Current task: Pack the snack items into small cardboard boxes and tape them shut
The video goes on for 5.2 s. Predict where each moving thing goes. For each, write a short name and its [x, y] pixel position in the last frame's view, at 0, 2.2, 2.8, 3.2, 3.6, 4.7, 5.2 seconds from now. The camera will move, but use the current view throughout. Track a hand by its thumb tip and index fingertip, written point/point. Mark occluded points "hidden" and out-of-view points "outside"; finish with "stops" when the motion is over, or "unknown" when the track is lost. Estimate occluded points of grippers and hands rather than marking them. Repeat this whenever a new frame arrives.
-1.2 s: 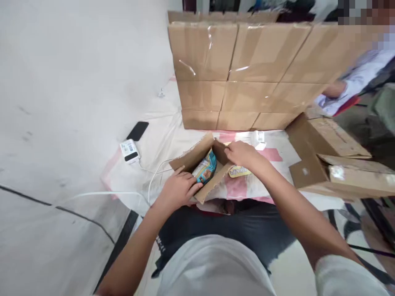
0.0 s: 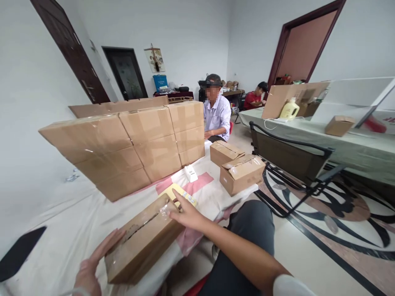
small cardboard box with torn seam: [145, 238] hidden hidden [139, 210] [126, 221] stops
sealed cardboard box with white label: [243, 173] [231, 170] [220, 157] [216, 151] stops
right hand: [167, 215]/[171, 189] [218, 162]/[221, 157] [216, 157]/[212, 150] [209, 148]/[207, 145] [188, 172]/[190, 171] unknown

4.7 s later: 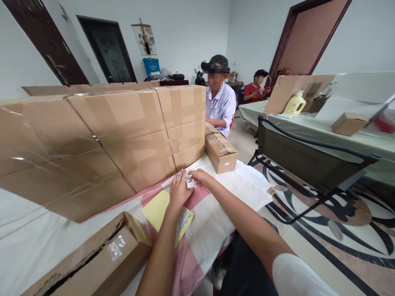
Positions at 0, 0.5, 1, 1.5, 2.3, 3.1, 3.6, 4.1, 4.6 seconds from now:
strip of clear tape: hidden hidden hidden [189, 194] hidden [190, 196] [188, 195] [189, 196] [180, 205]
left hand: [191, 188]/[186, 170] [194, 188]/[181, 168] [190, 189]/[181, 169] [189, 187]/[181, 169] [193, 188]/[182, 169] [191, 190]/[186, 171] [187, 195]/[185, 170] [192, 183]/[186, 173] [179, 200]/[180, 196]

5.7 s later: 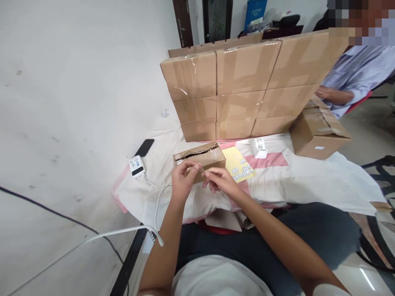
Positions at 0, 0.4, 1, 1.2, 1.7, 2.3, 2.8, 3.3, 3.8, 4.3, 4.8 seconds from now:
strip of clear tape: [202, 169] [171, 161] [180, 164] [180, 165] [181, 162] [180, 164] [180, 165] [181, 167] [176, 158] stops
left hand: [199, 165]/[198, 169] [164, 158]/[167, 160] [175, 156]/[176, 159] [175, 154]/[176, 156] [178, 152]/[177, 155] [179, 155]/[177, 157] [180, 157]/[177, 155] [181, 159]/[178, 156] [183, 148]/[182, 148] [181, 149]/[181, 149] [181, 150]/[179, 149]
right hand: [204, 173]/[203, 178] [205, 170]/[204, 170] [181, 171]/[184, 176] [183, 170]/[189, 177] [181, 167]/[184, 176] [181, 168]/[183, 177] [182, 171]/[181, 177] [183, 179]/[187, 180] [238, 170]/[234, 170] [236, 171]/[235, 172] [234, 168]/[235, 172]

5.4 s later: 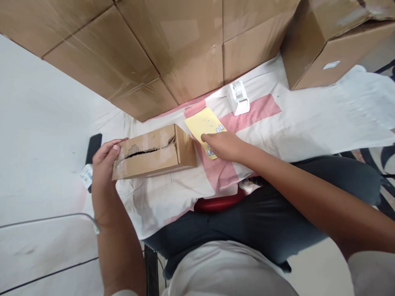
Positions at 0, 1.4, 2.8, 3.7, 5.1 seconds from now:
small cardboard box with torn seam: [154, 153] [156, 152] [157, 151] [155, 152] [294, 117]
yellow sticker sheet: [207, 132] [218, 134] stops
small white label sticker: hidden [200, 144] [188, 150] [188, 152] hidden
left hand: [121, 146]/[121, 143] [120, 146]/[120, 143] [121, 145]/[120, 143] [121, 143]/[122, 141] [164, 153]/[168, 147]
right hand: [214, 148]/[206, 143] [207, 149]/[192, 146] [187, 150]/[190, 140] [190, 157]/[184, 140] [298, 190]/outside

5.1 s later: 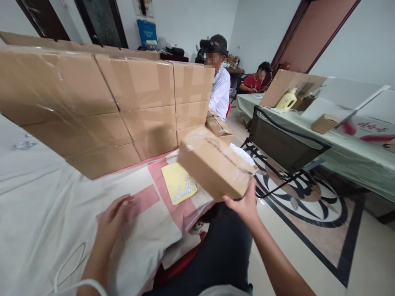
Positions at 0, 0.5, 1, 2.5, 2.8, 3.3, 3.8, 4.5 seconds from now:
small cardboard box with torn seam: [216, 164] [224, 159] [232, 153] stops
green snack canister: hidden hidden [23, 158] hidden [74, 227] [95, 224] [110, 222] [109, 229]
small cardboard box with flaps: hidden hidden [49, 138] [50, 250] [102, 233] [110, 231] [111, 225] [108, 231]
left hand: [129, 203]/[132, 198] [130, 205]/[132, 201] [34, 183]/[21, 185] outside [56, 271]/[41, 225] [71, 268]/[64, 224] [79, 254]/[92, 217] [65, 266]/[101, 216]

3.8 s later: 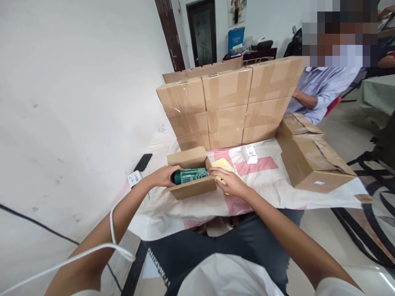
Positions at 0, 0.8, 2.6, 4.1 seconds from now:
left hand: [177, 186]/[183, 171] [171, 188]/[186, 174] [191, 185]/[193, 175] [200, 190]/[201, 174]
right hand: [217, 180]/[209, 177] [215, 183]/[211, 178] [208, 176]/[217, 159] [251, 145]/[252, 148]

